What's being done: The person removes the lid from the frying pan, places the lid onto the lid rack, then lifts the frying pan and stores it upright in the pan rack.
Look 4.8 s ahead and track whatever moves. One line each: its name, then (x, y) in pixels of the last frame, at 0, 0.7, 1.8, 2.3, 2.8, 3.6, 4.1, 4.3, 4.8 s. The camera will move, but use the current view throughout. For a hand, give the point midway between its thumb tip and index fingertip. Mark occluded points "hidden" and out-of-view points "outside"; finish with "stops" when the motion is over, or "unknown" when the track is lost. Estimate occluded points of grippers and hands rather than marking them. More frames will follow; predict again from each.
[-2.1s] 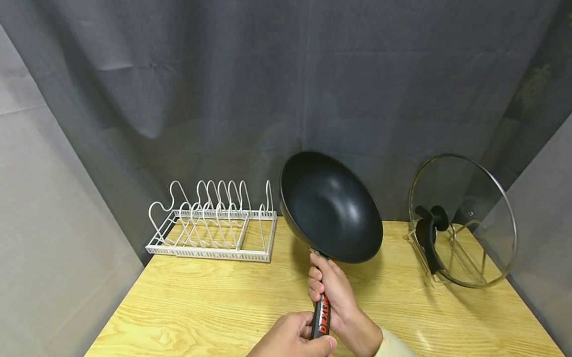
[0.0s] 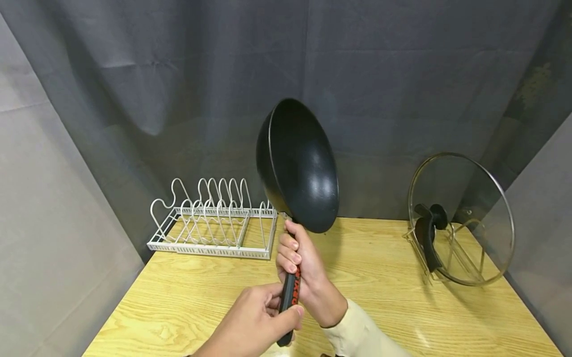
black frying pan: (298, 169) (281, 151) (258, 135) (249, 133) (245, 137) (244, 149) (246, 155) (247, 159) (247, 164)
left hand: (305, 312) (298, 298) (284, 288) (275, 287) (268, 288) (265, 289) (260, 294) stops
right hand: (300, 228) (288, 218) (270, 205) (263, 203) (260, 204) (257, 209) (258, 212) (259, 215) (260, 217)

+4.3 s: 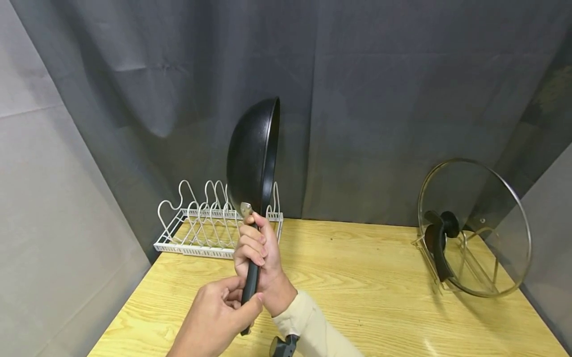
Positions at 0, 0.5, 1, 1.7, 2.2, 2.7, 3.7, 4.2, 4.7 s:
black frying pan: (254, 162) (254, 166) (255, 173) (256, 180) (257, 184) (258, 188) (260, 190) (260, 192) (261, 196)
right hand: (265, 218) (266, 220) (265, 224) (265, 229) (265, 231) (267, 233) (268, 235) stops

